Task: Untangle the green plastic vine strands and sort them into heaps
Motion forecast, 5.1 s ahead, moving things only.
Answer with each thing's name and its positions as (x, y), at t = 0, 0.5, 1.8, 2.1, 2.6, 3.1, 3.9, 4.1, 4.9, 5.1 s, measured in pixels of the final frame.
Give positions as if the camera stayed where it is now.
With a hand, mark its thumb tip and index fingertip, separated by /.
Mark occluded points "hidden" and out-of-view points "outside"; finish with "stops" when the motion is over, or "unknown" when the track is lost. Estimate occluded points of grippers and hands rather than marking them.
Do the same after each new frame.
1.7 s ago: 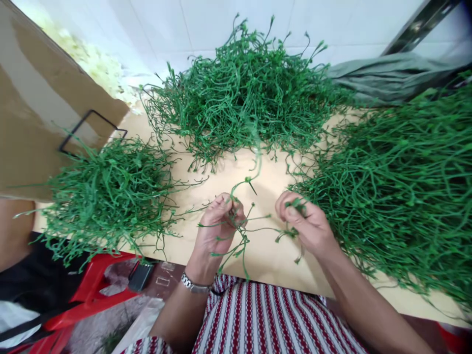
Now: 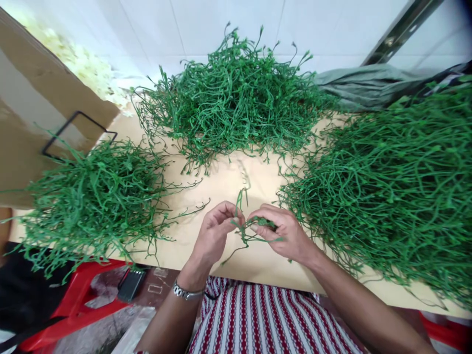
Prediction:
green plastic vine strand: (240, 205) (249, 210) (254, 206) (258, 211) (255, 210) (253, 189) (255, 173) (251, 178) (235, 163) (250, 156)
small bunch of green sprigs: (265, 224) (259, 230) (261, 221) (257, 232) (252, 234) (245, 230) (270, 214) (261, 214) (249, 261) (269, 230)
left hand: (241, 220)/(241, 218) (244, 229)/(244, 236) (248, 228)/(252, 230) (246, 230)/(254, 227) (248, 224)/(250, 231) (247, 206)/(245, 213) (254, 191)/(258, 198) (255, 195)/(257, 201) (239, 171)/(240, 180) (244, 163)/(244, 167)
right hand: (253, 227)/(247, 226) (263, 228)/(247, 226) (244, 231)/(247, 231) (245, 242)/(246, 239) (240, 235)/(241, 236) (249, 228)/(244, 234) (273, 208)/(261, 204) (268, 208)/(254, 196) (267, 250)/(255, 254) (281, 239)/(263, 240)

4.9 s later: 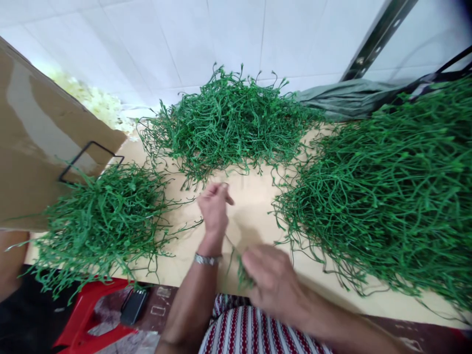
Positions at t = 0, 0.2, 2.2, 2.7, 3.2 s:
green plastic vine strand: (227, 178) (239, 171) hidden hidden (232, 209)
small bunch of green sprigs: (244, 273) (263, 240) (341, 194) hidden hidden
left hand: (231, 185)/(232, 194) (234, 178)/(234, 182) unknown
right hand: (261, 261)/(250, 266) (275, 249)/(258, 251) (346, 188)/(333, 183) (373, 147)/(400, 114) (411, 138)/(427, 106)

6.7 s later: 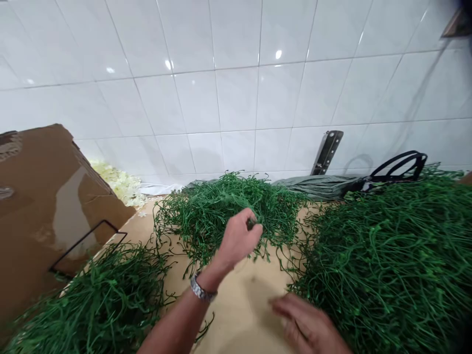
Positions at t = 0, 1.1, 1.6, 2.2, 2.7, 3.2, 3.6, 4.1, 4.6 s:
tangled clump of green vines: hidden (261, 242) (274, 267) (302, 332) (313, 324) (331, 335) (299, 294) (324, 303) (286, 290)
left hand: (256, 226)/(254, 229) (236, 217)/(232, 204) (239, 207)/(235, 192) (242, 201)/(238, 188) (261, 247)/(280, 227) (257, 211)/(261, 201) (268, 227)/(263, 222) (242, 213)/(239, 215) (252, 227)/(250, 220)
right hand: (283, 299)/(269, 290) (262, 232)/(262, 238) (285, 271)/(290, 284) outside (325, 328)/(324, 339) (340, 327)/(335, 340) (302, 286)/(297, 290) (337, 281)/(328, 288) (305, 296)/(288, 279)

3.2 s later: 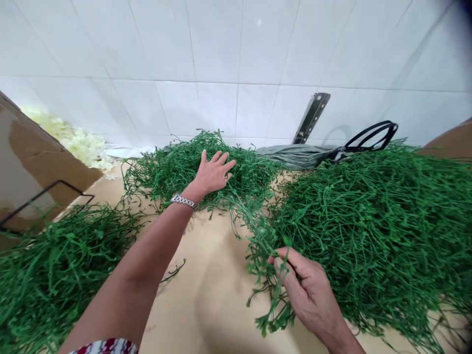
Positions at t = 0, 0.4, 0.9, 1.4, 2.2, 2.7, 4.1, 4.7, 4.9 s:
tangled clump of green vines: (271, 265) (254, 240) (271, 244) (243, 238) (213, 235) (219, 228) (221, 236) (228, 223) (228, 226)
left hand: (229, 174)/(234, 165) (237, 187)/(233, 183) (212, 175)/(211, 177) (220, 187)/(220, 181) (219, 183)/(225, 183) (209, 195)/(212, 201) (211, 214)/(208, 212) (218, 229)/(212, 236) (210, 226)/(205, 233)
right hand: (279, 259)/(274, 268) (257, 233)/(253, 237) (284, 227)/(277, 234) (258, 241)/(246, 228) (206, 210)/(208, 213) (221, 208)/(225, 212) (232, 218)/(234, 222) (233, 209)/(232, 211) (226, 214)/(226, 209)

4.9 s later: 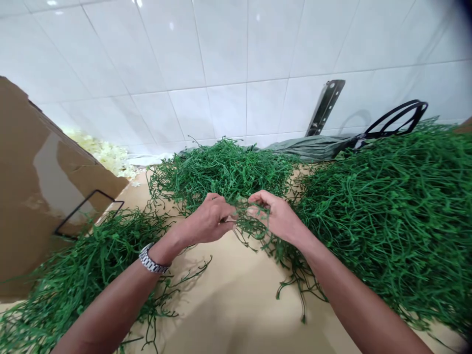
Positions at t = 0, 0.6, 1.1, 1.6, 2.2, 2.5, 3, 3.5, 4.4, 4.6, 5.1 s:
tangled clump of green vines: (253, 220) (262, 249) (266, 246) (266, 277) (265, 279) (253, 278) (258, 280) (263, 278) (267, 284) (264, 287) (251, 279)
left hand: (236, 221)/(231, 228) (237, 222)/(236, 231) (229, 215)/(229, 224) (236, 225)/(237, 240) (236, 232)/(240, 232) (245, 254)/(241, 261) (246, 254)/(242, 260) (249, 256)/(247, 263) (245, 250)/(246, 252) (246, 255)/(250, 257) (211, 239)/(206, 248)
right hand: (250, 209)/(248, 205) (258, 245)/(250, 238) (278, 249)/(264, 245) (262, 251)/(251, 236) (255, 244)/(245, 245) (251, 247)/(244, 247) (261, 248)/(253, 235) (260, 256)/(262, 263) (265, 259)/(267, 266) (262, 263)/(266, 269) (268, 265)/(271, 273)

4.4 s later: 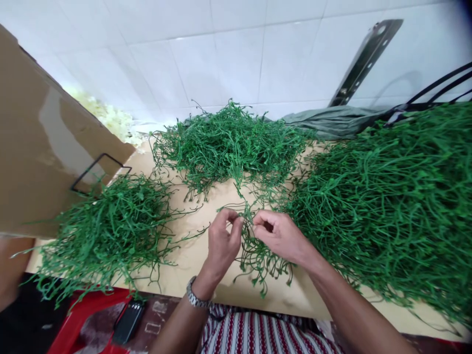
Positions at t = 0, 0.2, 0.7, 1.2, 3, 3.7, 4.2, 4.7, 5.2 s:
tangled clump of green vines: (256, 250) (253, 252) (242, 244) (239, 265) (250, 270) (252, 267) (248, 285) (251, 286) (252, 287)
small tuft of green vines: hidden hidden hidden (269, 131) (222, 193) (220, 202) stops
left hand: (239, 219)/(239, 221) (239, 224)/(243, 225) (207, 207)/(202, 213) (226, 228)/(219, 234) (246, 243)/(246, 246) (238, 237)/(243, 235) (274, 241)/(284, 242) (275, 250)/(280, 252) (276, 253)/(276, 257)
right hand: (257, 229)/(258, 235) (254, 232)/(256, 237) (259, 235)/(261, 241) (291, 119)/(288, 129) (230, 179)/(235, 187) (293, 249)/(285, 239) (282, 253)/(276, 242) (289, 254)/(281, 246) (287, 254)/(282, 256)

